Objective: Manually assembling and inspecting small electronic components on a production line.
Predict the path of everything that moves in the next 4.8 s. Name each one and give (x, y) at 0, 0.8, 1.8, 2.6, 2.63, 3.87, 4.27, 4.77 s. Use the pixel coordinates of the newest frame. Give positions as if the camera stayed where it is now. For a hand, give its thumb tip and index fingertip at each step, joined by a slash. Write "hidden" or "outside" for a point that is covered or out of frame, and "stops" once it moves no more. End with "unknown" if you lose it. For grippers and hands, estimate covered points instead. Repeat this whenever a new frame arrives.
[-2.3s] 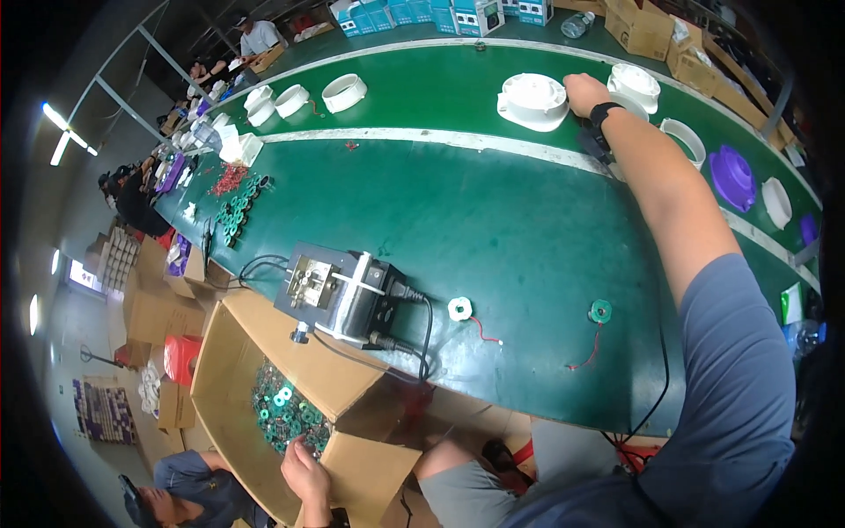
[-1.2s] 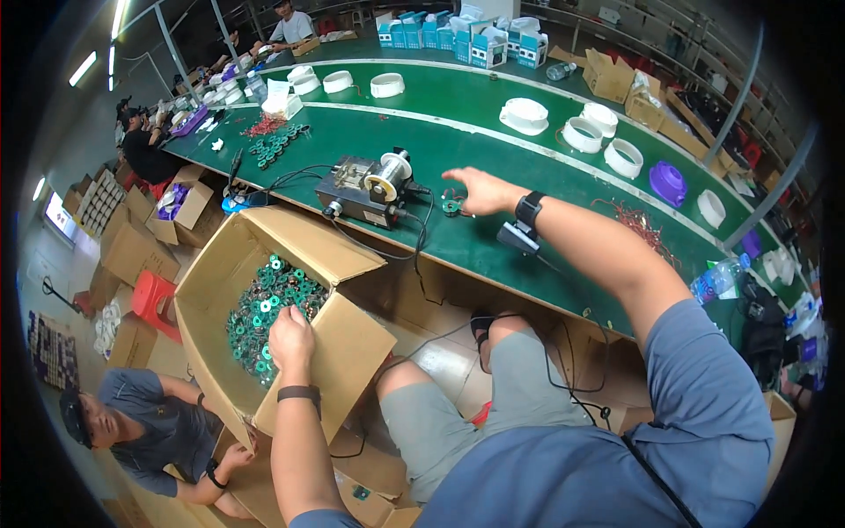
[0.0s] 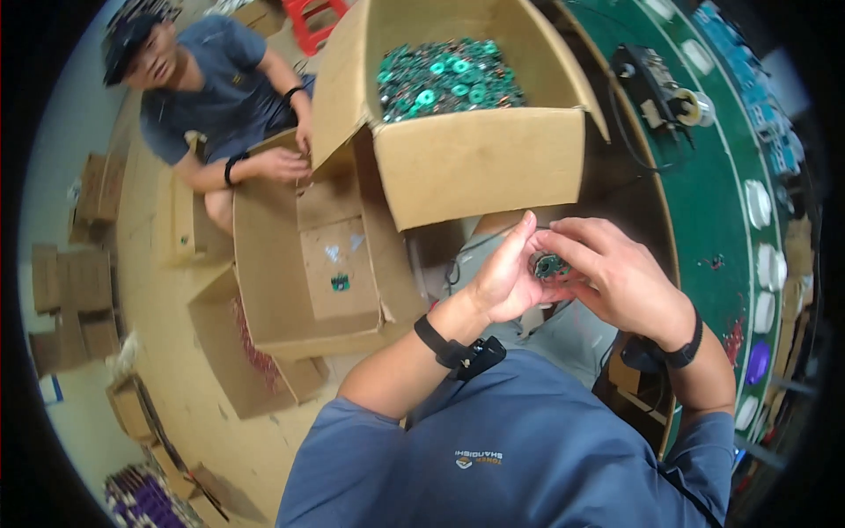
green ring-shaped coil component with red wire: (547, 265) (357, 297) hidden hidden hidden hidden hidden hidden
green ring-shaped coil component with red wire: hidden hidden hidden hidden hidden (768, 179) (734, 192) (703, 241)
left hand: (520, 215)/(570, 235) (349, 285)/(349, 285) (346, 194)/(348, 175) (700, 163)/(709, 152) (708, 177)/(715, 165) (686, 207)/(692, 207) (714, 229)/(717, 216) unknown
right hand: (581, 283)/(554, 244) (677, 219)/(684, 199) (662, 225)/(676, 206) (746, 329)/(766, 312) (755, 324)/(773, 307) (761, 175)/(771, 176) (751, 190)/(758, 176) (745, 282)/(750, 256)

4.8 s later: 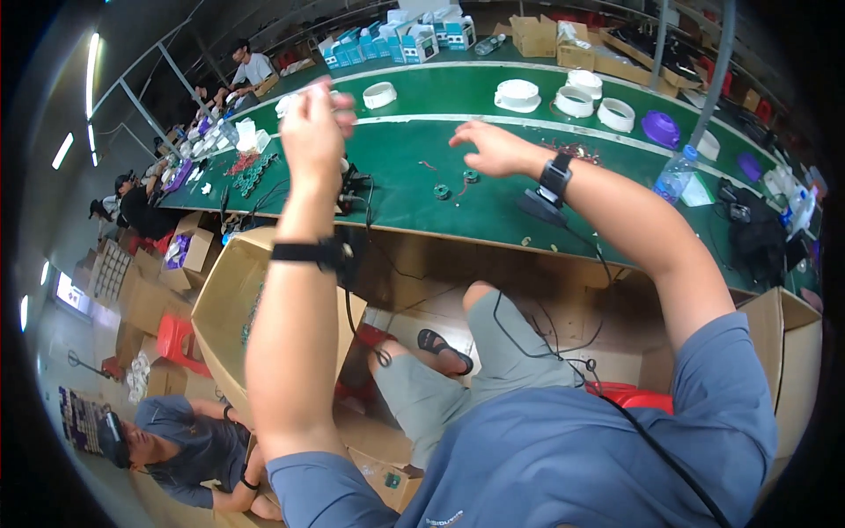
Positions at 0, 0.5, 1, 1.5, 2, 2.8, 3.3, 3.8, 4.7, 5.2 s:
green ring-shaped coil component: (471, 176) (470, 175) (454, 208) (433, 318) (423, 311) (445, 304) (447, 313) (447, 315) (426, 322) (428, 323)
short red wire lead: (463, 191) (463, 189) (460, 224) hidden hidden hidden hidden hidden hidden hidden
left hand: (318, 82)/(334, 82) (89, 415)/(76, 355) (343, 397)/(348, 382) (429, 325)/(433, 311) (424, 319)/(424, 310) (423, 328)/(410, 307) (468, 284)/(480, 276) (466, 327)/(469, 309) (436, 330)/(429, 321) (437, 335)/(429, 325)
right hand: (471, 158)/(453, 145) (476, 187)/(479, 185) (449, 209)/(452, 213) (445, 309)/(445, 311) (443, 304)/(442, 305) (456, 303)/(455, 304) (456, 305)/(459, 306) (454, 309)/(459, 309) (441, 302)/(439, 308) (448, 317)/(452, 312)

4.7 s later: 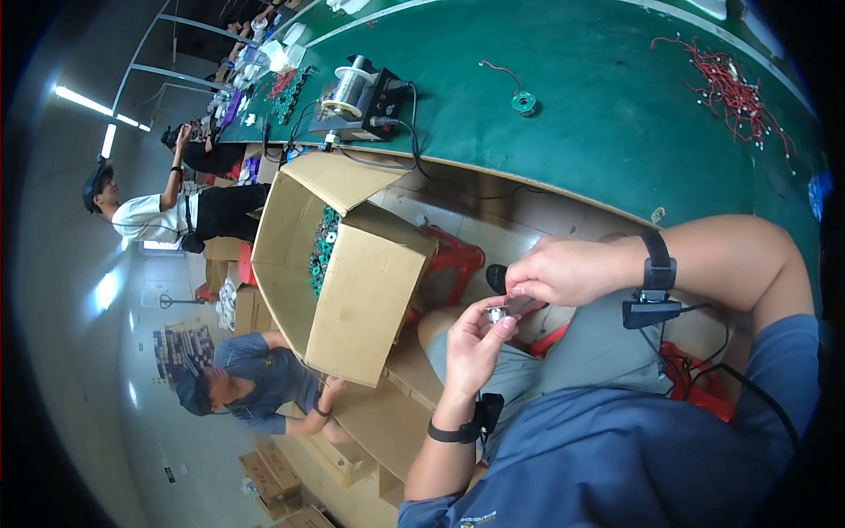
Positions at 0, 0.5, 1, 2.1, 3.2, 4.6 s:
right hand: (521, 290)/(518, 293) (527, 314)/(535, 305) (537, 333)/(537, 324) (531, 327)/(534, 323) (528, 297)/(533, 294) (518, 306)/(526, 306)

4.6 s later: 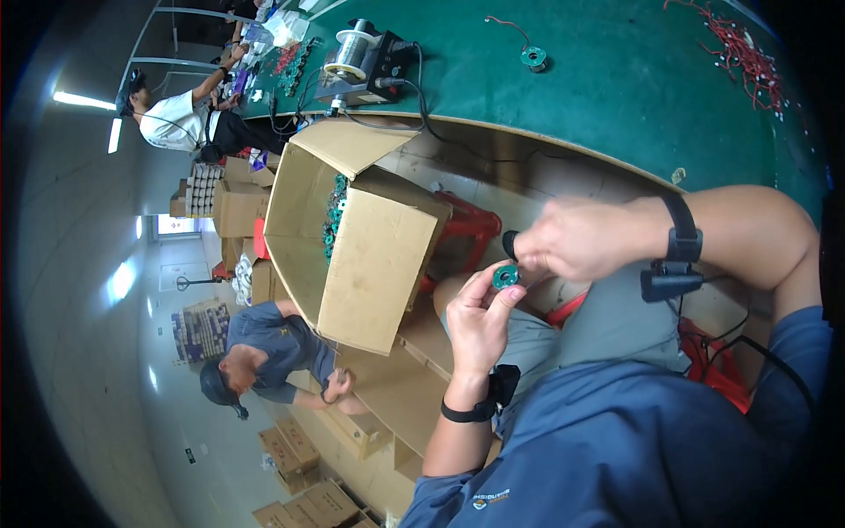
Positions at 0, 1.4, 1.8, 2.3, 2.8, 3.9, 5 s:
green ring-shaped coil component: (506, 277) (499, 274) (493, 273) (496, 271) (496, 275) (497, 270) (497, 262)
right hand: (531, 268)/(539, 268) (531, 250)/(541, 250) (522, 263)/(536, 262) (532, 247)/(541, 249) (534, 285)/(546, 282) (535, 264)/(547, 255) (524, 265)/(536, 263)

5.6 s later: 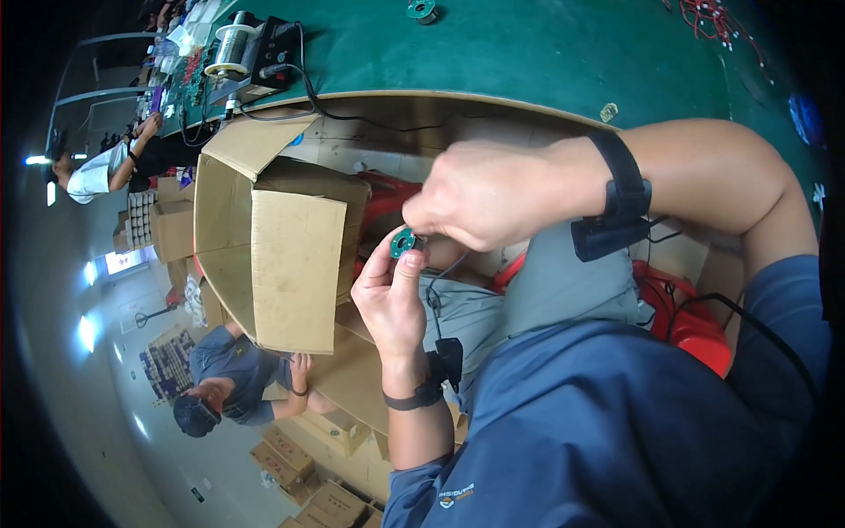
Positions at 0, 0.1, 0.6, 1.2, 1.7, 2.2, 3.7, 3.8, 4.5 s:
right hand: (440, 250)/(454, 227) (439, 239)/(455, 215) (440, 258)/(456, 248) (440, 241)/(453, 230) (442, 231)/(453, 223) (451, 263)/(454, 254) (437, 244)/(447, 239) (438, 248)/(449, 243) (435, 239)/(447, 236)

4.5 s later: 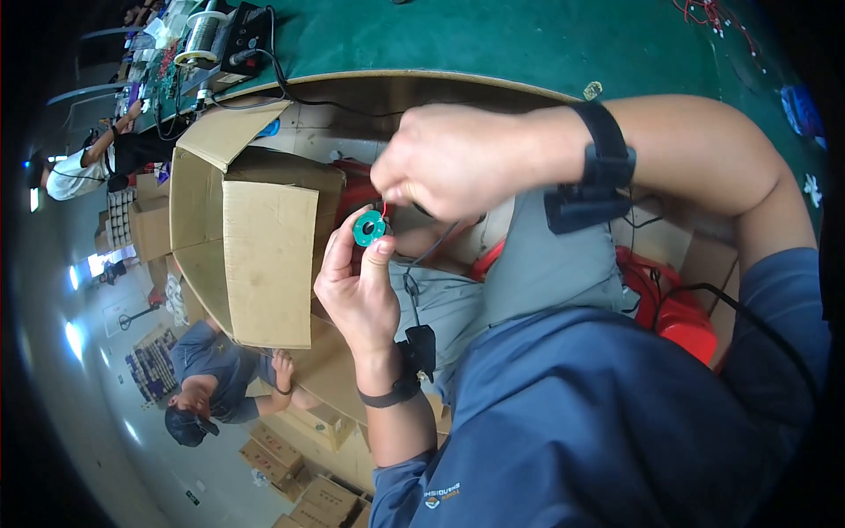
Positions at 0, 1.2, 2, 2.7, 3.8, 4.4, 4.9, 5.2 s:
green ring-shaped coil component: (368, 228) (387, 218) hidden hidden hidden hidden hidden hidden
short red wire lead: (384, 209) hidden (422, 185) (448, 28) outside outside outside hidden
green ring-shaped coil component with red wire: hidden hidden hidden hidden hidden hidden outside (304, 239)
left hand: (387, 234)/(369, 213) (410, 227)/(388, 205) (227, 259)/(226, 264) (227, 237)/(246, 239) (235, 241)/(253, 242) (241, 249)/(259, 248) (232, 247)/(238, 241) (295, 299)/(271, 249)
right hand: (408, 225)/(421, 222) (417, 186)/(432, 186) (445, 177)/(446, 181) (485, 29)/(472, 32) outside outside outside (332, 260)/(274, 226)

